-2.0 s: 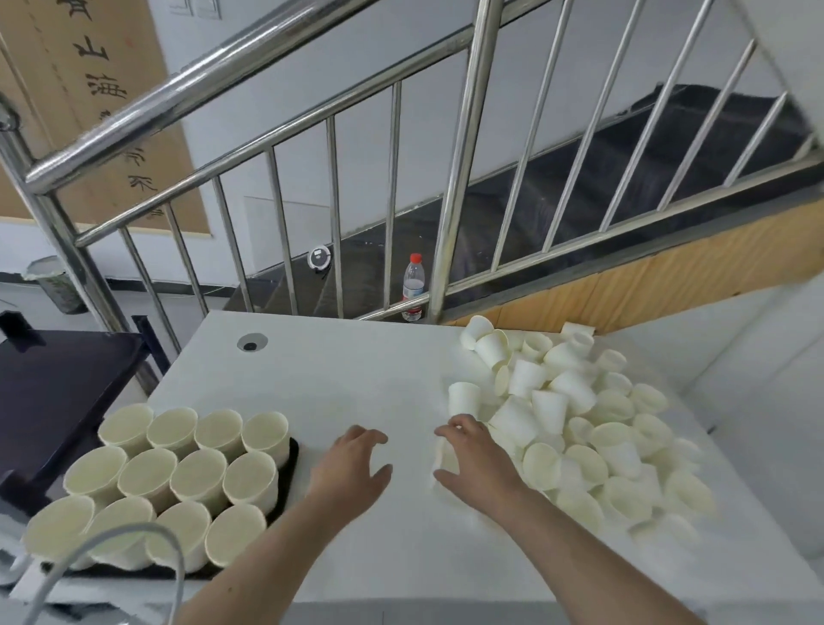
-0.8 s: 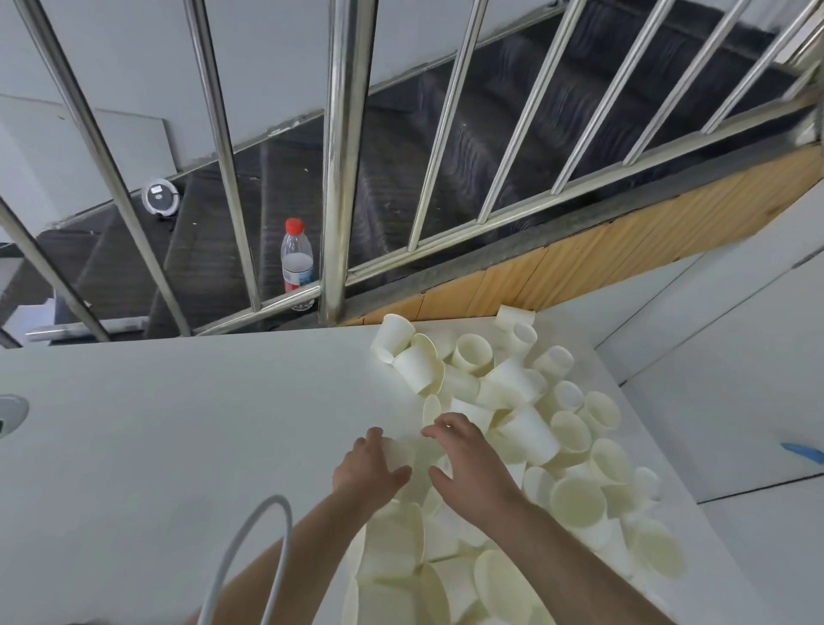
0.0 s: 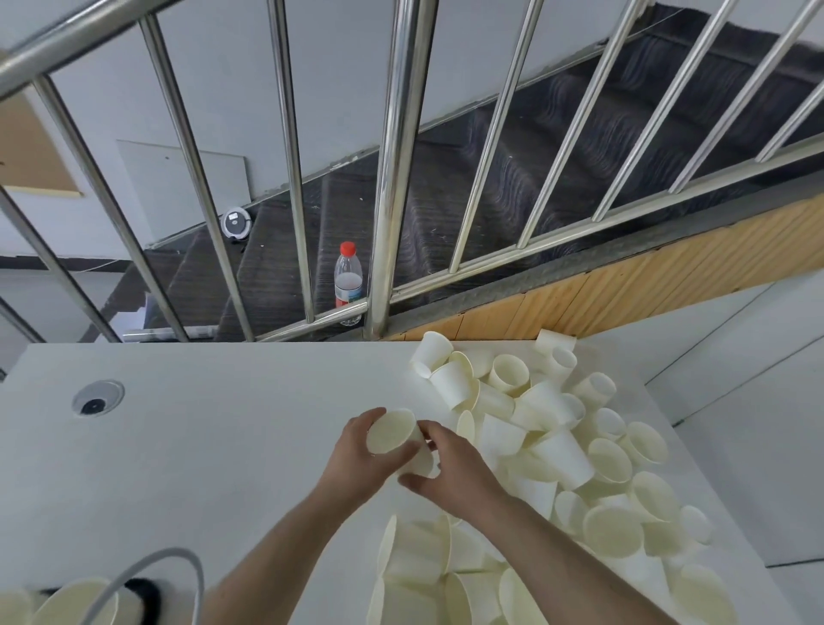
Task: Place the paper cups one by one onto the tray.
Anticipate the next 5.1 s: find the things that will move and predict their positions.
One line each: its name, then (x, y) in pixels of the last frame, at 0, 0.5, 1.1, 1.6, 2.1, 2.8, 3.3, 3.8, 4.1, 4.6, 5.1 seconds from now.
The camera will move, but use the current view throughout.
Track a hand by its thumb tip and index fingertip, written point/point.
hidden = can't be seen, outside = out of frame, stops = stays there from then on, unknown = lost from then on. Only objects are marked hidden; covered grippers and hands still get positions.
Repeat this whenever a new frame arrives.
white paper cup: (399, 439) (337, 495) (339, 508) (332, 501) (329, 505) (285, 604) outside outside outside outside outside
white paper cup: (412, 552) (412, 552) (395, 557) (382, 488) (376, 493) (378, 534) outside outside outside outside outside
left hand: (418, 444)/(389, 409) (340, 511)/(337, 451) (343, 526)/(339, 464) (336, 515)/(331, 455) (337, 518)/(329, 456) (300, 603)/(285, 517) outside outside outside outside outside
right hand: (399, 471)/(408, 428) (405, 504)/(399, 457) (399, 551)/(392, 531) (388, 507)/(392, 499) (368, 514)/(364, 453) (367, 578)/(358, 500) outside outside outside outside outside

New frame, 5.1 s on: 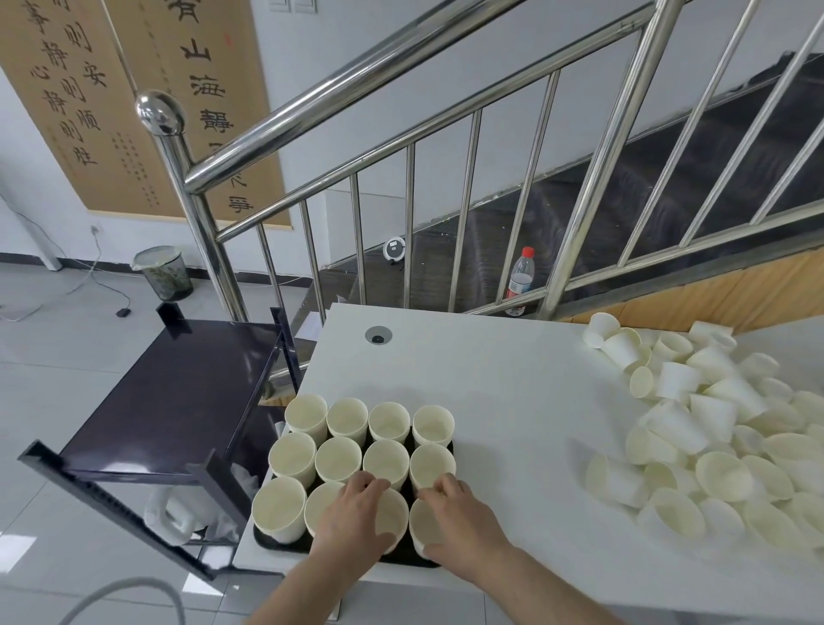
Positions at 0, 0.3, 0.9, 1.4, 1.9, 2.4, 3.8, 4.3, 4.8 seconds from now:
white paper cup: (601, 330) (601, 330) (601, 330) (601, 330) (601, 330) (594, 327) (552, 360) (555, 355) (556, 363)
white paper cup: (623, 349) (623, 349) (623, 349) (623, 349) (623, 349) hidden (615, 345) (604, 341) (596, 351)
left hand: (394, 528)/(392, 474) (416, 495)/(412, 455) (597, 473)/(587, 442) (606, 384)/(595, 359) (588, 344)/(581, 327) (569, 350)/(560, 334) (562, 352)/(534, 340) (568, 365)/(546, 336) (558, 371)/(549, 338)
right hand: (428, 540)/(418, 486) (440, 523)/(435, 472) (632, 473)/(622, 432) (643, 401)/(637, 373) (608, 340)/(614, 315) (596, 336)/(603, 307) (618, 349)/(615, 332) (602, 344)/(611, 342) (591, 364)/(592, 330)

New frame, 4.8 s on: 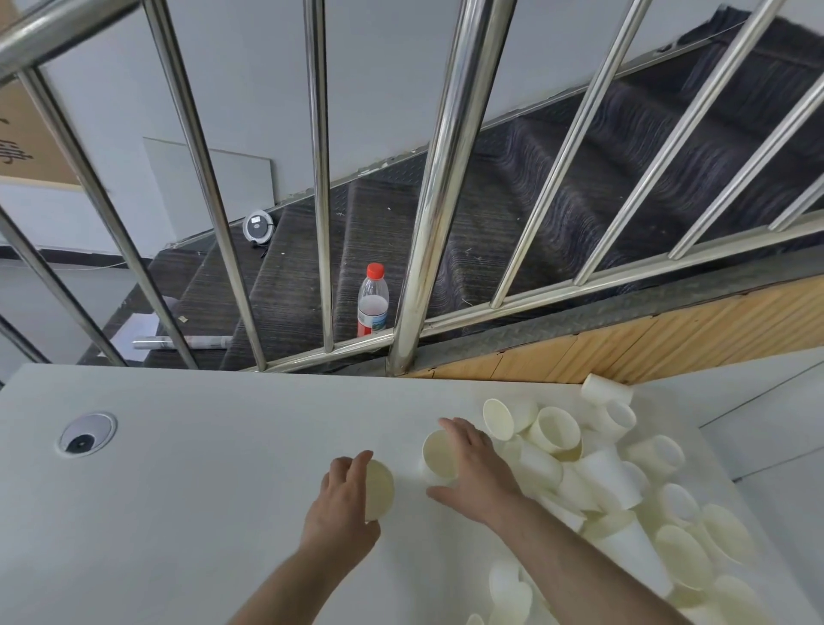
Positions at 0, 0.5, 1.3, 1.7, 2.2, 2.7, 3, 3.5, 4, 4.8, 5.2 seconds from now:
white paper cup: (373, 490) (381, 489) outside outside outside outside outside outside outside stops
white paper cup: (443, 455) (433, 474) outside outside outside outside outside outside outside outside outside
left hand: (370, 512)/(368, 444) (386, 503)/(387, 441) outside outside outside outside outside outside outside outside outside/(497, 596)
right hand: (429, 485)/(441, 418) (435, 489)/(419, 441) outside outside outside outside outside outside outside outside outside/(601, 598)

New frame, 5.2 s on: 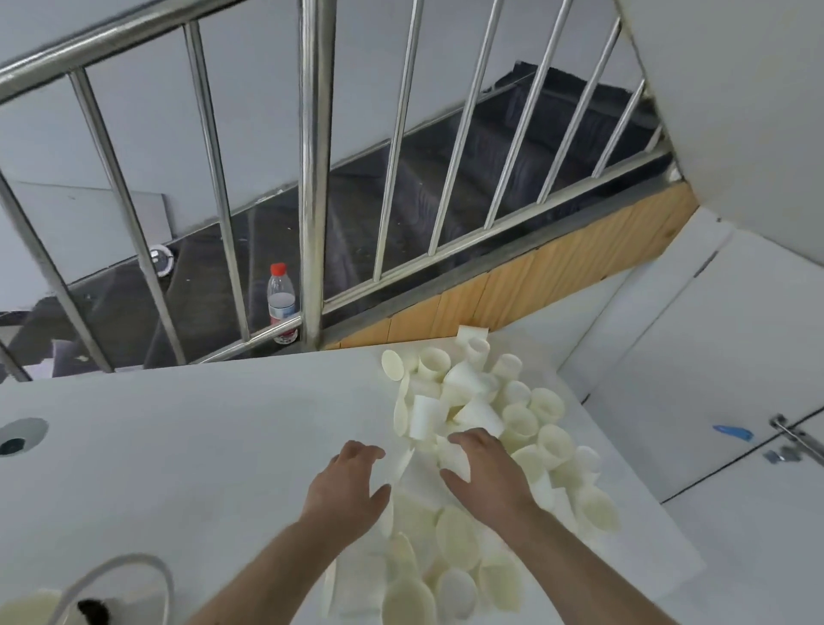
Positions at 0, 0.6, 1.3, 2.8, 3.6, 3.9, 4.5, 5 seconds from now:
white paper cup: (427, 417) (425, 418) (397, 406) (396, 412) (343, 468) (244, 591) outside outside
white paper cup: (479, 417) hidden hidden (483, 397) (437, 441) (354, 536) outside outside
left hand: (388, 475)/(384, 441) (382, 437)/(376, 413) (408, 427)/(377, 392) (412, 428)/(385, 379) (355, 494)/(334, 431) outside/(226, 555) outside outside
right hand: (441, 461)/(448, 426) (433, 398)/(435, 401) (407, 395)/(406, 397) (471, 402)/(481, 369) (417, 457)/(427, 401) (324, 579)/(334, 497) outside outside

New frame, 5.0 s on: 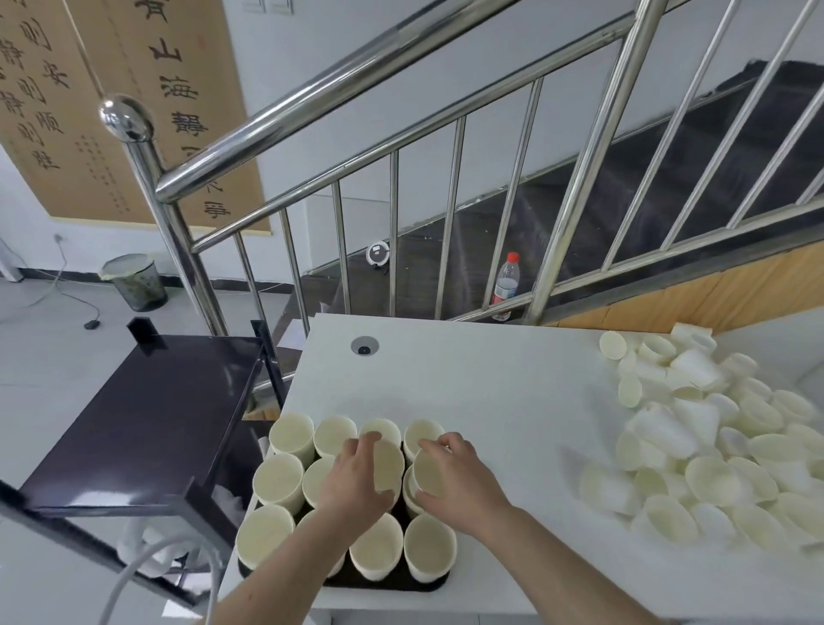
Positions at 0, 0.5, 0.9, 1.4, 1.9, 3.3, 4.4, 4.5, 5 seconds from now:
white paper cup: (609, 490) (609, 490) (609, 490) (609, 490) (609, 490) (591, 427) (582, 435) (584, 435) (592, 432)
white paper cup: (664, 430) (664, 430) (664, 430) (664, 430) (664, 430) (664, 430) (657, 420) (657, 416) (661, 407)
left hand: (392, 485)/(378, 431) (391, 492)/(380, 443) (392, 489)/(384, 444) (494, 476)/(484, 435) (613, 484)/(599, 442) (605, 430)/(582, 393) (597, 443)/(583, 404) (598, 442)/(584, 404) (603, 443)/(590, 402)
right hand: (420, 484)/(417, 433) (420, 496)/(423, 457) (420, 496)/(424, 456) (530, 484)/(531, 437) (658, 465)/(651, 430) (614, 438)/(603, 404) (654, 427)/(646, 400) (653, 423)/(646, 392) (654, 418)/(658, 379)

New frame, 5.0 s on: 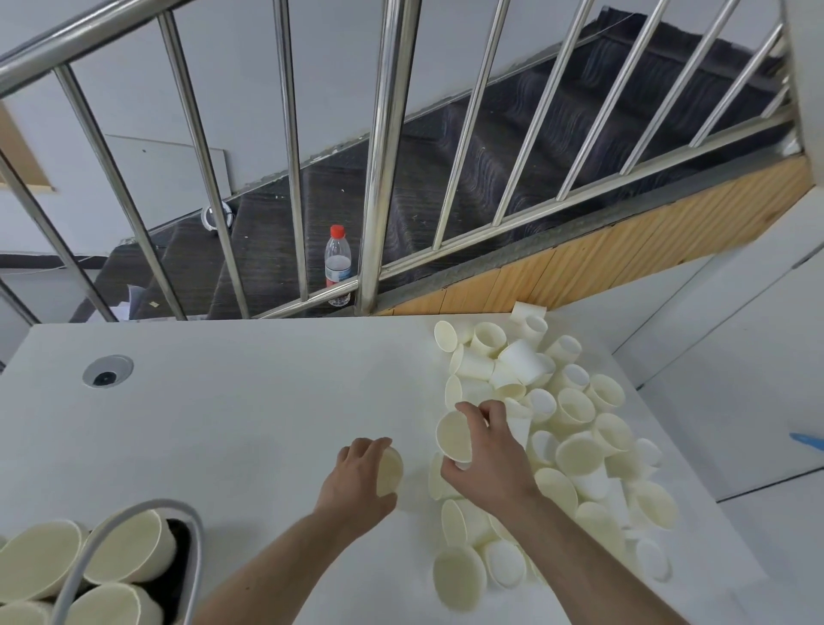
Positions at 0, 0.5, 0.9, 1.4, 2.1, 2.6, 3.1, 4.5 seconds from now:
white paper cup: (385, 472) (335, 569) outside outside outside outside outside hidden
white paper cup: (457, 437) (424, 527) outside outside outside outside outside hidden
left hand: (394, 488)/(388, 432) (351, 578)/(342, 500) outside outside outside outside outside (409, 404)/(407, 382)
right hand: (446, 455)/(458, 400) (411, 552)/(407, 482) outside/(291, 592) outside outside outside outside (456, 383)/(461, 362)

